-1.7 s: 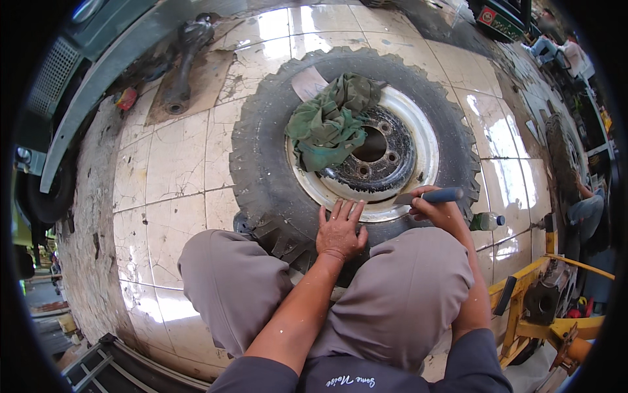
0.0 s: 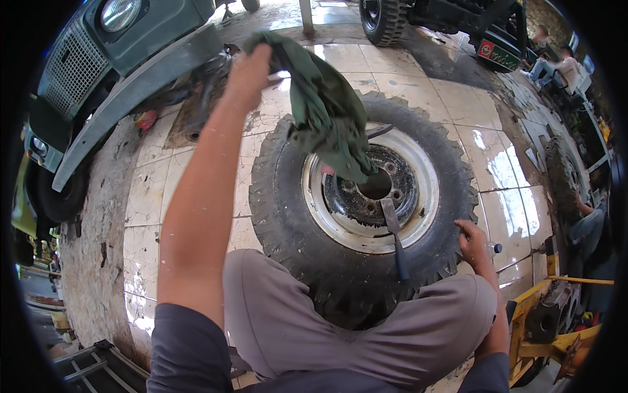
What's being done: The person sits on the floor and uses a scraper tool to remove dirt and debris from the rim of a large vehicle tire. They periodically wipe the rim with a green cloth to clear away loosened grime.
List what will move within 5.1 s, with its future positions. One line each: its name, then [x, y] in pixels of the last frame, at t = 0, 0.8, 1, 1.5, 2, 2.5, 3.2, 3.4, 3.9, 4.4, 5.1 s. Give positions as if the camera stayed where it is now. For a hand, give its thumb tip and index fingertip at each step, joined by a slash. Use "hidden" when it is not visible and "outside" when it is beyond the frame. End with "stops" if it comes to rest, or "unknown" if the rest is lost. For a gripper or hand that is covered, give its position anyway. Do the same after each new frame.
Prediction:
green cloth: [326, 108] [273, 164] [273, 164] [273, 164] [273, 164] [273, 164] [273, 164] [273, 164] [271, 165] [269, 147] [344, 136]
wooden wire brush: [379, 132] [379, 132] [379, 132] [374, 141] [399, 146] [426, 181] [422, 198] [421, 212] [358, 216] stops
left hand: [270, 46]/[276, 48] [295, 209]/[293, 192] [296, 212]/[296, 195] [296, 209]/[293, 194] [293, 209]/[291, 194] [294, 205]/[291, 190] [292, 206]/[290, 191] [290, 203]/[289, 189] [286, 195]/[286, 183] [280, 147]/[280, 140] [270, 162]/[266, 153]
right hand: [463, 236]/[457, 224] [408, 154]/[400, 136] [387, 141]/[380, 127] [392, 154]/[392, 144] [413, 158]/[417, 145] [430, 193]/[434, 184] [416, 206]/[424, 205] [416, 219]/[426, 217] [378, 227]/[389, 207] [366, 208]/[374, 190] [404, 93]/[397, 88]

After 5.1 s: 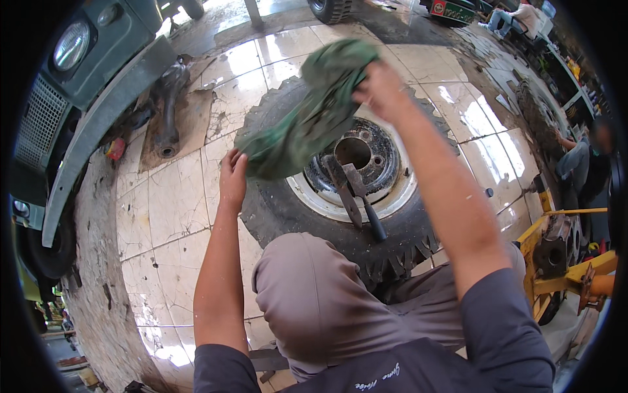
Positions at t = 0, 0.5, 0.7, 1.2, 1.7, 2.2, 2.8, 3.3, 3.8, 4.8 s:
green cloth: [312, 113] [409, 101] [416, 116] [418, 116] [425, 129] [423, 134] [419, 148] [423, 149] [423, 151] [419, 162]
left hand: [244, 156]/[238, 149] [262, 197]/[246, 183] [265, 198]/[249, 183] [260, 201]/[245, 186] unknown
right hand: [363, 59]/[355, 57] [418, 74]/[417, 61] [402, 136]/[395, 124] [396, 138]/[393, 136] [406, 170]/[406, 168] [403, 177]/[406, 178] [408, 189]/[409, 188] [407, 191]/[409, 192] [412, 186]/[412, 185] [402, 207]/[390, 204]

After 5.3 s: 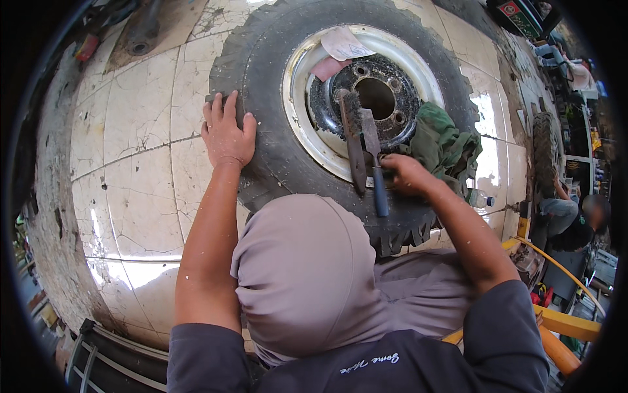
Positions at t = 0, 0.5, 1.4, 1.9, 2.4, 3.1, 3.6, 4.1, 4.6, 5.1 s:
green cloth: [444, 145] [446, 142] [444, 146] [436, 154] [439, 166] [431, 160] [375, 174] [346, 156] [345, 167] [296, 84]
blue-handled scraper: [375, 162] [375, 162] [375, 162] [375, 162] [379, 120] [382, 80] stops
wooden wire brush: [353, 140] [353, 140] [353, 140] [353, 140] [363, 110] [370, 60] stops
right hand: [394, 175]/[382, 163] [421, 163]/[403, 152] [426, 181]/[420, 178] [404, 194]/[402, 167] [362, 153]/[391, 125] [434, 199]/[417, 165] [363, 173]/[363, 148] [318, 180]/[311, 158] [329, 212]/[314, 190] [277, 47]/[297, 31]

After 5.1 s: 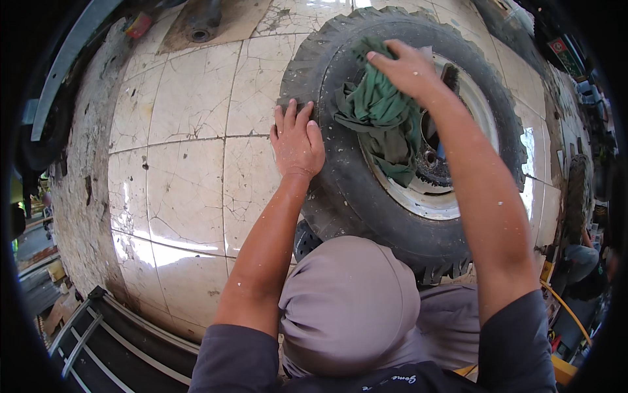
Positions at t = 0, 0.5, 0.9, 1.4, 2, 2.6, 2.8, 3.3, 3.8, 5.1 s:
green cloth: [381, 110] [433, 142] [521, 180] [503, 182] [452, 209] [453, 205] [422, 182] [424, 191] [412, 177] [420, 167]
right hand: [363, 67]/[379, 54] [446, 122]/[445, 97] [532, 142]/[531, 124] [469, 173]/[469, 173] [400, 193]/[404, 187] [426, 224]/[418, 210] [381, 172]/[381, 160] [394, 204]/[383, 182] [420, 146]/[424, 129] [420, 138]/[420, 128]

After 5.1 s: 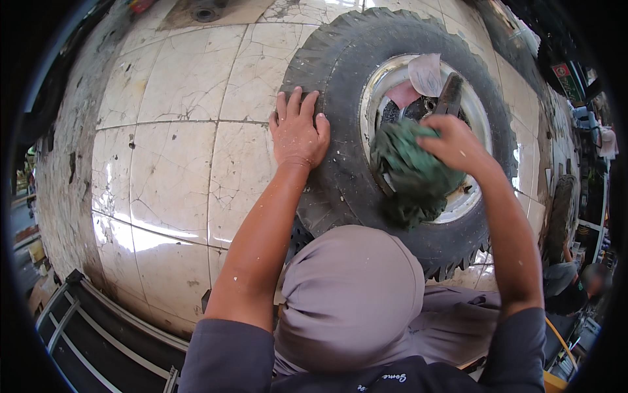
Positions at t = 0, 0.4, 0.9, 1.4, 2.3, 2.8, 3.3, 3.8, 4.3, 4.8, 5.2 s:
green cloth: [416, 169] [438, 225] [365, 179] [368, 179] [435, 174] [483, 97] stops
left hand: [319, 117]/[312, 93] [322, 119]/[315, 95] [311, 117]/[306, 93] [309, 117]/[303, 93] [304, 117]/[298, 95] [302, 115]/[296, 92] [284, 52]/[268, 45] [282, 44]/[278, 51] [278, 63]/[274, 76] [280, 64]/[275, 63] [321, 39]/[315, 41]
right hand: [423, 141]/[423, 130] [430, 228]/[420, 201] [372, 155]/[377, 142] [364, 147]/[369, 134] [462, 137]/[457, 120] [517, 163]/[525, 136] [443, 260]/[461, 262] [447, 267]/[458, 268] [468, 242]/[487, 240] [463, 257]/[470, 261] [442, 274]/[437, 274]

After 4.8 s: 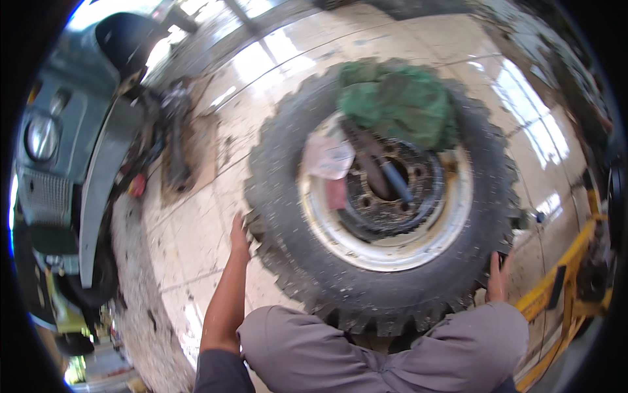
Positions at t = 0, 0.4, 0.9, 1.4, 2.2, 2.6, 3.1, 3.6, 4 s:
blue-handled scraper: [384, 162] [384, 162] [384, 162] [381, 165] [492, 223] [494, 231] [466, 216] [479, 207] [478, 202]
left hand: [244, 213]/[244, 209] [254, 176]/[255, 177] [248, 192]/[250, 193] [267, 208]/[254, 191] [347, 246]/[328, 225] [350, 246]/[333, 227] [337, 247]/[319, 230] stops
right hand: [497, 254]/[511, 246] [489, 279]/[491, 277] [492, 274]/[488, 273] [408, 198]/[409, 180] [492, 235]/[488, 230] [495, 253]/[500, 233] [466, 237]/[469, 217] [487, 216]/[484, 202] [469, 200]/[469, 193]

